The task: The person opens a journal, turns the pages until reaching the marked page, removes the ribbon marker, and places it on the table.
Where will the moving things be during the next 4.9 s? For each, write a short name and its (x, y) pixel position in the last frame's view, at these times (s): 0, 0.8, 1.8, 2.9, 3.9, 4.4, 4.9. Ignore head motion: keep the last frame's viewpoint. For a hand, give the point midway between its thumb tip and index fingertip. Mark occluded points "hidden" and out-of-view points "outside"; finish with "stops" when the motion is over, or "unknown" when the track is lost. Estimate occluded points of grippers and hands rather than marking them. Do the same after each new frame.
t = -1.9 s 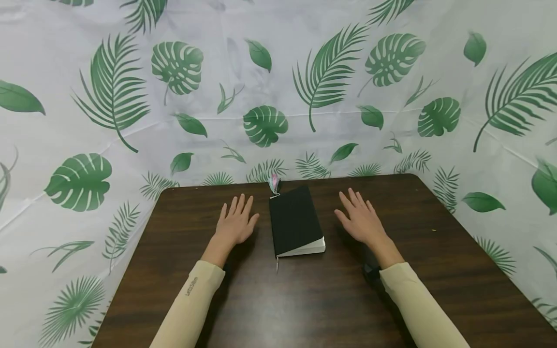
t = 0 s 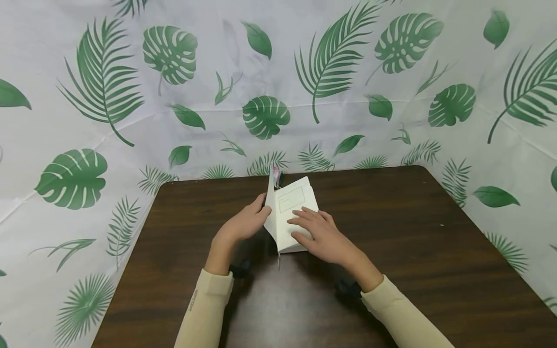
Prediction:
left hand: (271, 197) (261, 205) (264, 203) (245, 209) stops
right hand: (292, 228) (310, 204) (277, 237) (304, 238) (305, 239) (304, 227) (292, 221)

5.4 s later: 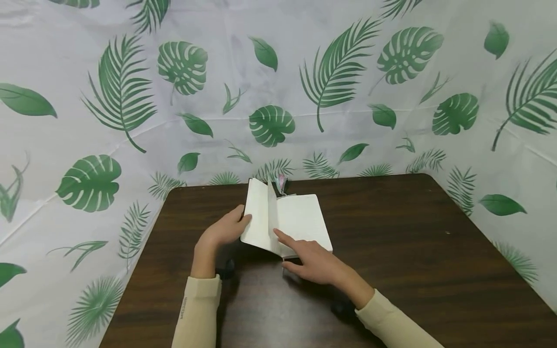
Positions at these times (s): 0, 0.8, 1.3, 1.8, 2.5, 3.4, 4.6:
right hand: (283, 247) (281, 256) (295, 251) (303, 246) (310, 222) (282, 241) (291, 255)

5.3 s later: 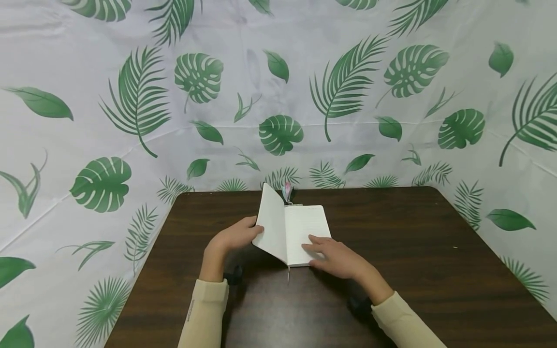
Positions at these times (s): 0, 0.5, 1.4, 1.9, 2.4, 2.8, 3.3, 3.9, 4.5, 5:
right hand: (309, 253) (316, 253) (309, 232) (291, 256) (289, 263) (298, 261) (309, 253) (313, 251) (322, 223) (305, 242)

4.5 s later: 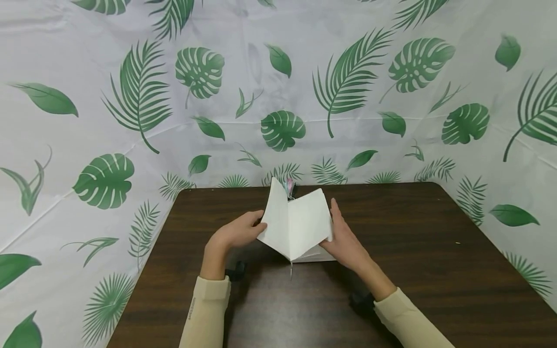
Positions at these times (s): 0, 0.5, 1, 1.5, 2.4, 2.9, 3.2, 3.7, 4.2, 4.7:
right hand: (325, 219) (308, 239) (293, 255) (294, 257) (311, 250) (311, 250) (315, 250) (321, 235) (307, 228) (294, 247)

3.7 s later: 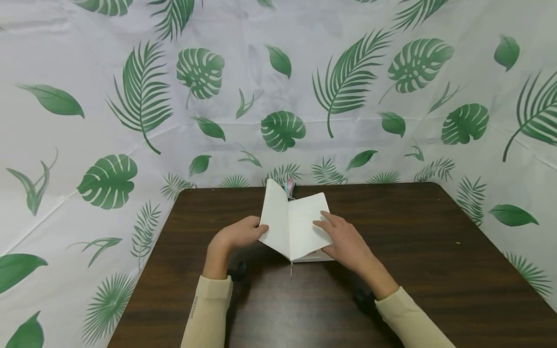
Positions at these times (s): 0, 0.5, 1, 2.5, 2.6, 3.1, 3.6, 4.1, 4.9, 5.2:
cream bookmark with tassel: hidden (304, 233) (304, 233) (298, 225) (298, 225) (299, 220) (326, 213) (345, 215) (342, 220) (342, 220)
left hand: (271, 232) (272, 230) (273, 226) (273, 221) stops
right hand: (321, 234) (307, 228) (293, 246) (311, 215) (309, 216) (310, 211) (336, 205) (355, 208) (329, 212) (303, 227)

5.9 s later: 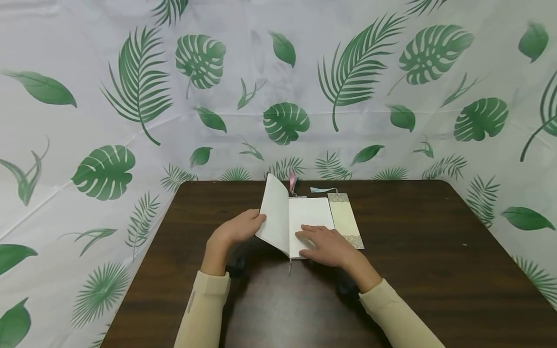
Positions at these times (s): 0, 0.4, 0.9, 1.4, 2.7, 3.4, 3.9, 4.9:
right hand: (301, 243) (313, 245) (315, 244) (320, 228) (290, 241) (304, 245) (304, 247) (312, 229)

